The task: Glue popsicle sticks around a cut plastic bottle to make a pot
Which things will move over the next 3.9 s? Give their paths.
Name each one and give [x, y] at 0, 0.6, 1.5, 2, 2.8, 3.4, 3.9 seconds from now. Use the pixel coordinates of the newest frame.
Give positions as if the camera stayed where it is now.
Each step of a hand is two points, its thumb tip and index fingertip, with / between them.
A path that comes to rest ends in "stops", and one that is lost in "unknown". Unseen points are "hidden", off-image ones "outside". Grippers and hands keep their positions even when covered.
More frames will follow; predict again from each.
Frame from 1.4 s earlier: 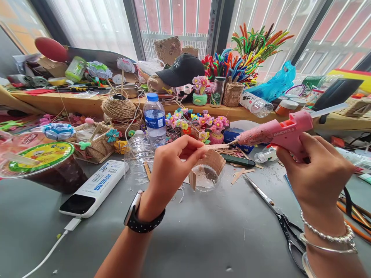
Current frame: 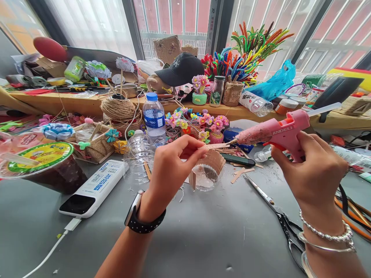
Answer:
pink hot glue gun: [278, 131] [279, 131] [278, 131] [268, 141] [252, 167] [254, 174] [257, 177]
wooden popsicle stick: [215, 146] [215, 146] [215, 146] [215, 141] [216, 139] [217, 142] [217, 162]
left hand: [206, 151]/[205, 150] [206, 152]/[204, 150] [207, 151]/[205, 149] [203, 147]/[199, 146] [201, 146]/[200, 147] [204, 149]/[201, 151] [211, 161]/[211, 163]
right hand: [273, 147]/[283, 143] [277, 146]/[285, 141] [282, 146]/[285, 139] [267, 154]/[280, 153] [250, 172]/[259, 176] [248, 179]/[259, 183] [243, 161]/[245, 161]

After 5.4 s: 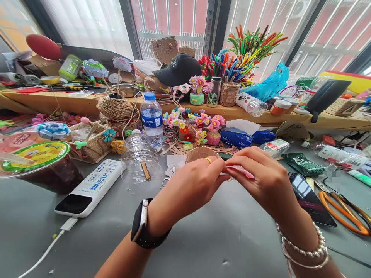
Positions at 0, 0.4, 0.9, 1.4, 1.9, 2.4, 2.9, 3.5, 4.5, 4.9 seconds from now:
wooden popsicle stick: [225, 174] [228, 171] [240, 160] [231, 179] [245, 194] [232, 190] [224, 186] [221, 186] stops
cut plastic bottle pot lined with popsicle sticks: [203, 157] [203, 157] [204, 167] [204, 188] [209, 197] [210, 193] [212, 188] stops
left hand: [228, 178]/[222, 177] [225, 175]/[225, 155] [188, 173]/[194, 178] [210, 174]/[208, 175] [221, 181]/[216, 182] [222, 168]/[219, 173] [218, 159]/[215, 167] [218, 157]/[216, 167] stops
right hand: [231, 167]/[226, 167] [234, 164]/[230, 167] [253, 153]/[255, 152] [238, 158]/[241, 163] [238, 162]/[242, 171] [229, 165]/[235, 172] [224, 165]/[230, 171] [222, 166]/[228, 172] stops

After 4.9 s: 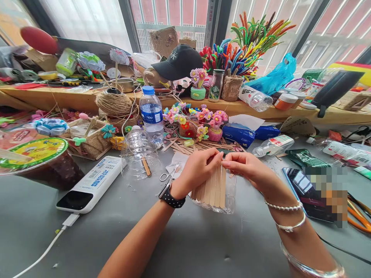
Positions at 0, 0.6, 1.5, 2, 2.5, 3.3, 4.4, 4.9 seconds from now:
wooden popsicle stick: [223, 184] [222, 184] [222, 184] [222, 184] [222, 184] [223, 191] [224, 189] [226, 190]
left hand: [222, 155]/[221, 164] [221, 155]/[219, 164] [217, 151]/[218, 160] [217, 150]/[218, 160] [217, 151]/[218, 160] [230, 168]/[218, 172] [222, 161]/[216, 173] [226, 168]/[222, 174]
right hand: [222, 164]/[230, 170] [222, 163]/[228, 169] [221, 165]/[229, 170] [221, 163]/[228, 170] [219, 183]/[214, 183] [219, 188]/[217, 187] [218, 188]/[214, 189] [224, 195]/[220, 193]

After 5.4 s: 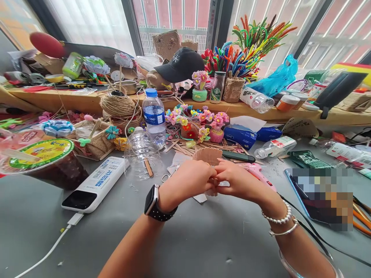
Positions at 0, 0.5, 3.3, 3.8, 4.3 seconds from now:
cut plastic bottle pot lined with popsicle sticks: [208, 170] [206, 168] [220, 156] [220, 153] [223, 154]
left hand: [213, 184]/[211, 185] [216, 186]/[213, 187] [212, 140]/[211, 148] [200, 133]/[208, 140] [209, 140]/[215, 147]

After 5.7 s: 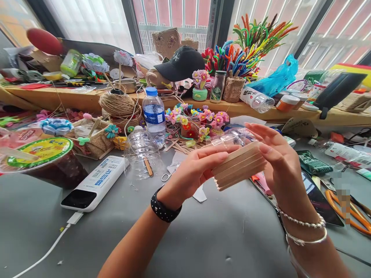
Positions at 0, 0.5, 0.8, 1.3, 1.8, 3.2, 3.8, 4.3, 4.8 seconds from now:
wooden popsicle stick: [235, 155] [232, 149] [211, 134] hidden hidden hidden hidden hidden hidden
cut plastic bottle pot lined with popsicle sticks: [235, 158] [228, 152] [204, 130] [208, 163] [213, 188] [200, 184] [203, 188] stops
pink pipe-cleaner flower on a stick: hidden hidden hidden hidden hidden hidden [245, 135] [256, 139] [256, 137]
left hand: [229, 155]/[240, 148] [227, 153]/[234, 144] [208, 140]/[211, 132] [207, 179]/[211, 183] [202, 204]/[203, 217] [194, 206]/[198, 220] [196, 201]/[203, 201] [189, 199]/[196, 198] [211, 190]/[211, 177]
right hand: [257, 144]/[250, 127] [244, 151]/[242, 126] [254, 150]/[254, 123] [251, 149]/[249, 127] [227, 151]/[225, 145] [223, 141]/[225, 136] [252, 127]/[250, 128] [259, 134]/[256, 135] [257, 131]/[256, 133]

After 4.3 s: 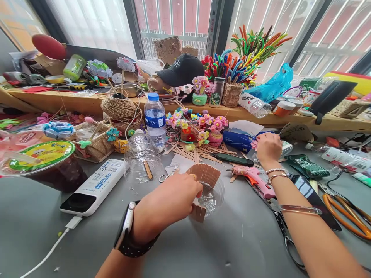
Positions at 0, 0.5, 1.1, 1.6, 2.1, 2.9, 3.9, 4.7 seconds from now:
pink pipe-cleaner flower on a stick: [255, 144] [254, 142] [229, 156] [224, 150] [223, 146] [214, 147] [215, 145] [213, 139]
left hand: [190, 202]/[197, 201] [212, 193]/[212, 181] [228, 162]/[220, 159] [224, 158]/[212, 152] [221, 154]/[210, 149] [211, 147]/[213, 134] [219, 151]/[220, 139] [211, 148]/[215, 133]
right hand: [258, 139]/[254, 140] [256, 135]/[254, 137] [228, 147]/[225, 146] [235, 144]/[230, 149] [236, 147]/[230, 151] [224, 163]/[220, 156] [223, 156]/[220, 150] [224, 152]/[223, 150]

